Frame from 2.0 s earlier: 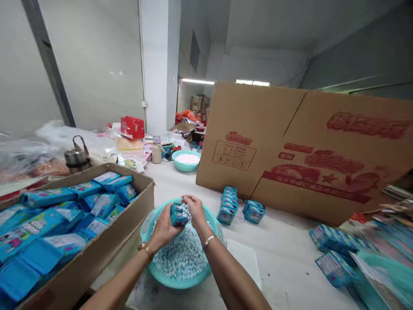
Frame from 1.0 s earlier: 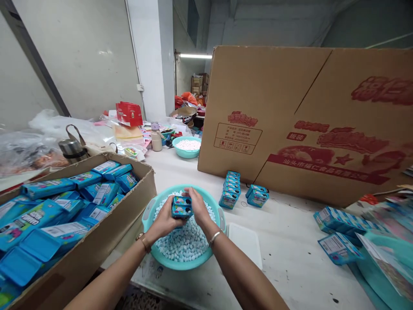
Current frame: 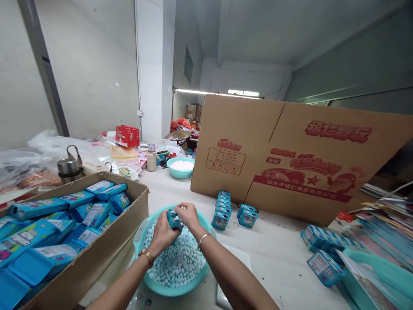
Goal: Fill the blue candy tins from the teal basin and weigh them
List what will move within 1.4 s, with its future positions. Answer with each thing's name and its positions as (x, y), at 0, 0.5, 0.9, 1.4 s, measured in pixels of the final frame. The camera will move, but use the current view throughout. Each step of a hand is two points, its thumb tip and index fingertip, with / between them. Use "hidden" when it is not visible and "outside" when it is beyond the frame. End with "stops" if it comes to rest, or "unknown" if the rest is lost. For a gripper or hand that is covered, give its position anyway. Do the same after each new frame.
blue candy tin: (176, 216) (176, 221) (177, 222) (176, 227)
blue candy tin: (174, 224) (176, 229) (177, 230) (175, 237)
left hand: (179, 230)/(172, 215) (180, 235)/(175, 216) (180, 240)/(175, 220) (180, 247)/(176, 222)
right hand: (177, 209)/(175, 210) (173, 209)/(172, 214) (177, 212)/(175, 217) (182, 214)/(179, 218)

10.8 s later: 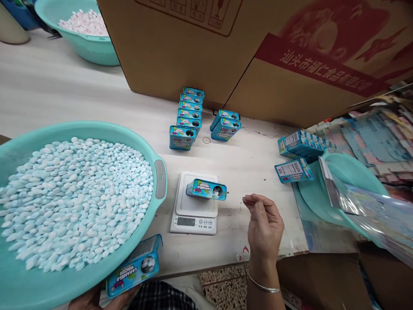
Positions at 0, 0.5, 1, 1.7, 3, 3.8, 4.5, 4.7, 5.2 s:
blue candy tin: (206, 189) (206, 189) (199, 188) (46, 187) (207, 191) (215, 198) (216, 189) (216, 189) (207, 190)
left hand: (130, 270)/(122, 242) (129, 279)/(121, 253) unknown
right hand: (259, 202)/(255, 197) (259, 203)/(256, 196) (202, 196)/(202, 176) (102, 152)/(82, 152) (270, 192)/(270, 193) (275, 188)/(274, 188) (271, 163)/(254, 166) (263, 164)/(249, 166) (310, 193)/(299, 197)

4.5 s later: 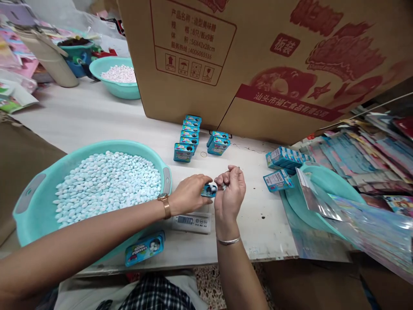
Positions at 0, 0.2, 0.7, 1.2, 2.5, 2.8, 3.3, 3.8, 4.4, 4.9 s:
left hand: (211, 199)/(214, 183) (212, 198)/(215, 185) (180, 193)/(180, 166) (176, 191)/(182, 179) (165, 173)/(166, 168) (159, 185)/(161, 176) (174, 198)/(177, 189) (172, 193)/(177, 180) (208, 197)/(215, 173) (204, 195)/(210, 184)
right hand: (239, 166)/(231, 169) (235, 167)/(228, 170) (273, 190)/(268, 194) (266, 197)/(258, 198) (256, 205)/(251, 197) (253, 197)/(251, 197) (221, 189)/(215, 182) (271, 203)/(265, 208) (261, 205)/(260, 202) (251, 185)/(241, 187)

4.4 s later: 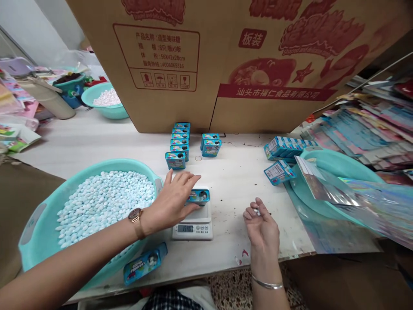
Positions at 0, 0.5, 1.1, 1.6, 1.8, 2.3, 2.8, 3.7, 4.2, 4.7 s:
blue candy tin: (199, 197) (200, 197) (215, 150) (211, 155) stops
blue candy tin: (145, 264) (145, 264) (145, 264) (145, 264) (147, 291) (148, 291) (186, 221) (194, 200) stops
handful of pale blue candies: hidden hidden hidden hidden hidden hidden (133, 183) (246, 193) (143, 184) hidden
left hand: (198, 204)/(202, 178) (196, 201)/(201, 189) (215, 161)/(218, 144) (156, 277)/(161, 242) (144, 285)/(156, 267) (154, 287)/(161, 267) (188, 227)/(193, 213) (117, 227)/(112, 205) (52, 276)/(48, 256) unknown
right hand: (258, 203)/(257, 200) (238, 185)/(231, 188) (257, 198)/(252, 200) (229, 208)/(229, 209) (140, 203)/(139, 204) (111, 210)/(116, 211) (114, 174)/(120, 175) (244, 179)/(248, 181) (140, 170)/(141, 173) (132, 194)/(127, 196)

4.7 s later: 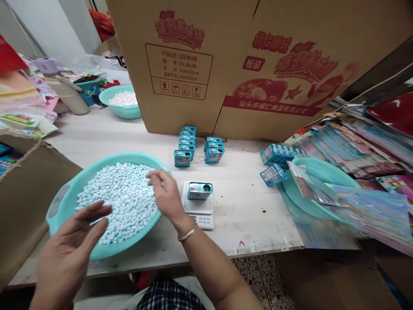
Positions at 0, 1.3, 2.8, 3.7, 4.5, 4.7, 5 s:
blue candy tin: (200, 191) (217, 187) (203, 190) stops
right hand: (155, 176)/(149, 178) (224, 177)/(224, 179) (234, 184)/(235, 181) (232, 186)/(227, 185) (253, 183)/(247, 181) (263, 192)/(261, 194) (250, 197)/(250, 195)

